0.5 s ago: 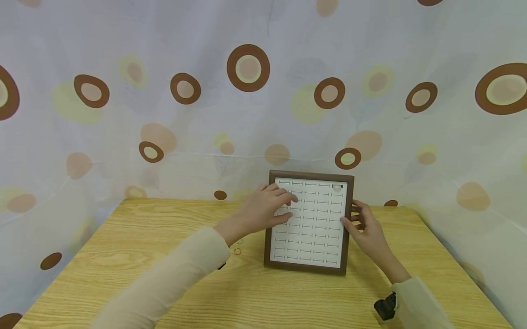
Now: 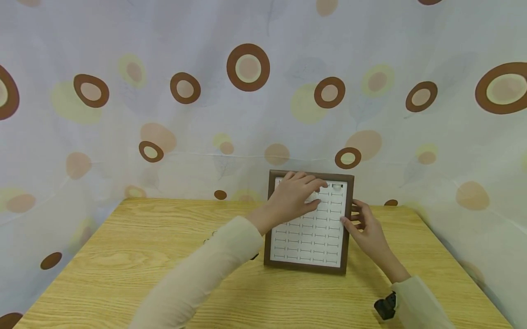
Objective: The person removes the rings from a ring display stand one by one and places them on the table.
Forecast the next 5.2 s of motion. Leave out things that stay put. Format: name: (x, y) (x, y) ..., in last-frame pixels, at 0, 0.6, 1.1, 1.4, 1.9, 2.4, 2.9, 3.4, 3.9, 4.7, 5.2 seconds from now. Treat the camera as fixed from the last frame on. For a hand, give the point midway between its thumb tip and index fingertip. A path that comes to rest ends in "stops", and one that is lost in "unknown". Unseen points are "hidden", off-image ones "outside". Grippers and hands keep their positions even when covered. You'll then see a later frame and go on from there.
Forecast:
silver ring: (338, 186) (338, 186) (338, 186) (338, 186) (338, 186) (338, 186) (337, 186) (330, 187) (299, 191) (230, 219) (207, 243)
left hand: (327, 193) (340, 184) (343, 181) (344, 181) (343, 182) (342, 184) (342, 184) (336, 186) (306, 188) (244, 214) (220, 237)

